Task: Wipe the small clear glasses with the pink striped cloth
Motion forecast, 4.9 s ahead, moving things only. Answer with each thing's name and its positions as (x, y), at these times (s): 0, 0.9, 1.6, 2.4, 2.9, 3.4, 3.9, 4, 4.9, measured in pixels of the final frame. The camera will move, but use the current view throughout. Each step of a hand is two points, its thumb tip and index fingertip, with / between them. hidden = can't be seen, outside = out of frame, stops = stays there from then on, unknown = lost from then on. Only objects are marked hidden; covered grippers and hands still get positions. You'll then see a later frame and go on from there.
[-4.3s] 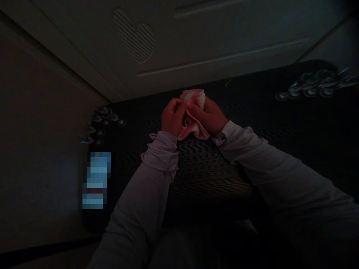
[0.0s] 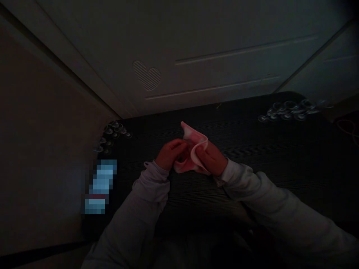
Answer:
pink striped cloth: (192, 149) (194, 153) (193, 157) (192, 156) (194, 158) (197, 152) (194, 156) (195, 156) (197, 152)
small clear stemmed glass: (184, 152) hidden (183, 141) hidden hidden (184, 143) stops
left hand: (187, 145)/(188, 147) (186, 148)/(188, 140) (185, 147)/(184, 139) (189, 148)/(187, 146) (190, 149)/(192, 146) (181, 143)/(182, 137) (183, 142)/(184, 139) (184, 143)/(185, 139) (180, 140)/(183, 138)
right hand: (195, 148)/(187, 145) (194, 148)/(192, 138) (194, 147)/(188, 144) (192, 155)/(186, 137) (191, 156)/(186, 141) (198, 142)/(195, 130) (194, 147)/(187, 137) (195, 145)/(187, 137) (201, 141)/(193, 135)

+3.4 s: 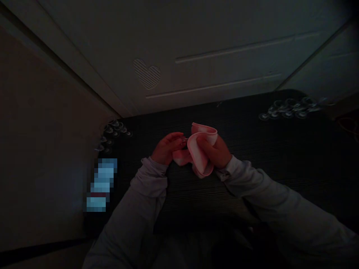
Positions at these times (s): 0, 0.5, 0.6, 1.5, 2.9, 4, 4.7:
pink striped cloth: (198, 149) (195, 154) (196, 154) (198, 149) (196, 150) (198, 159) (195, 156)
left hand: (182, 141)/(183, 135) (184, 140)/(185, 137) (184, 140)/(186, 137) (180, 137)/(183, 136) (180, 139)/(182, 136) (188, 146)/(189, 143) (185, 146)/(182, 141)
right hand: (198, 140)/(195, 128) (195, 144)/(187, 135) (196, 143)/(187, 135) (202, 138)/(193, 133) (205, 137)/(193, 131) (194, 150)/(197, 146) (193, 146)/(191, 139)

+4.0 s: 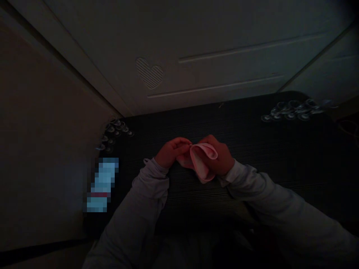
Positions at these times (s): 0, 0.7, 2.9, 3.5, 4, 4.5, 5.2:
left hand: (189, 147)/(190, 144) (186, 147)/(184, 142) (188, 151)/(186, 145) (191, 156)/(191, 149) (192, 158)/(192, 150) (191, 155)/(189, 147) (183, 149)/(184, 142)
right hand: (196, 151)/(199, 147) (195, 147)/(192, 140) unknown

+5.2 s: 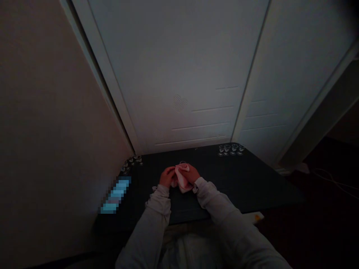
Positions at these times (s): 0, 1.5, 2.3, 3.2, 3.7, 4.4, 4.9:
small clear stemmed glass: hidden (177, 170) (179, 170) (179, 171) (176, 167) (201, 152) (230, 153)
left hand: (175, 170)/(175, 168) (174, 170)/(174, 168) (178, 172)/(177, 170) (178, 172)/(177, 169) (171, 168)/(169, 166) (184, 175)/(183, 173) (184, 176)/(183, 174)
right hand: (180, 171)/(179, 167) (184, 169)/(183, 165) (184, 167)/(182, 166) (185, 166)/(185, 166) (188, 167)/(189, 156) (202, 157)/(201, 154) (229, 157)/(229, 155)

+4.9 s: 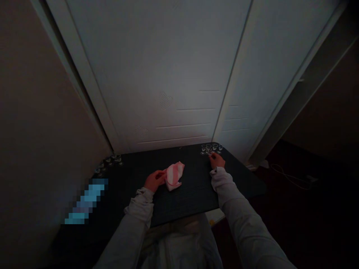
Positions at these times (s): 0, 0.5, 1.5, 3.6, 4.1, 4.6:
small clear stemmed glass: (211, 152) (210, 153) (210, 152) (203, 151) stops
right hand: (210, 156)/(210, 154) (210, 157)/(212, 156) (209, 156)/(214, 148) (201, 157)/(201, 152) stops

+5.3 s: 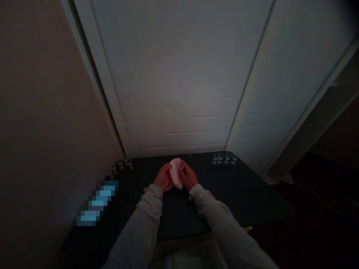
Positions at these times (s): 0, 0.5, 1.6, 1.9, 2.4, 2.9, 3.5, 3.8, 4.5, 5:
pink striped cloth: (176, 173) (172, 177) (171, 182) (171, 180) (174, 183) (173, 182) (170, 180) stops
small clear stemmed glass: (181, 166) (172, 172) (173, 176) stops
left hand: (171, 166)/(172, 166) (171, 172)/(172, 168) (170, 175)/(170, 173) (168, 175)/(167, 173) (172, 179)/(172, 175) (171, 177)/(170, 175) (165, 173)/(166, 172) (166, 174)/(166, 172) (165, 174)/(168, 171) (169, 176)/(170, 171)
right hand: (180, 171)/(181, 161) (172, 176)/(171, 167) (173, 181)/(170, 173) (173, 179)/(173, 170) (176, 174)/(175, 171) (176, 173)/(175, 171) (173, 177)/(173, 176) stops

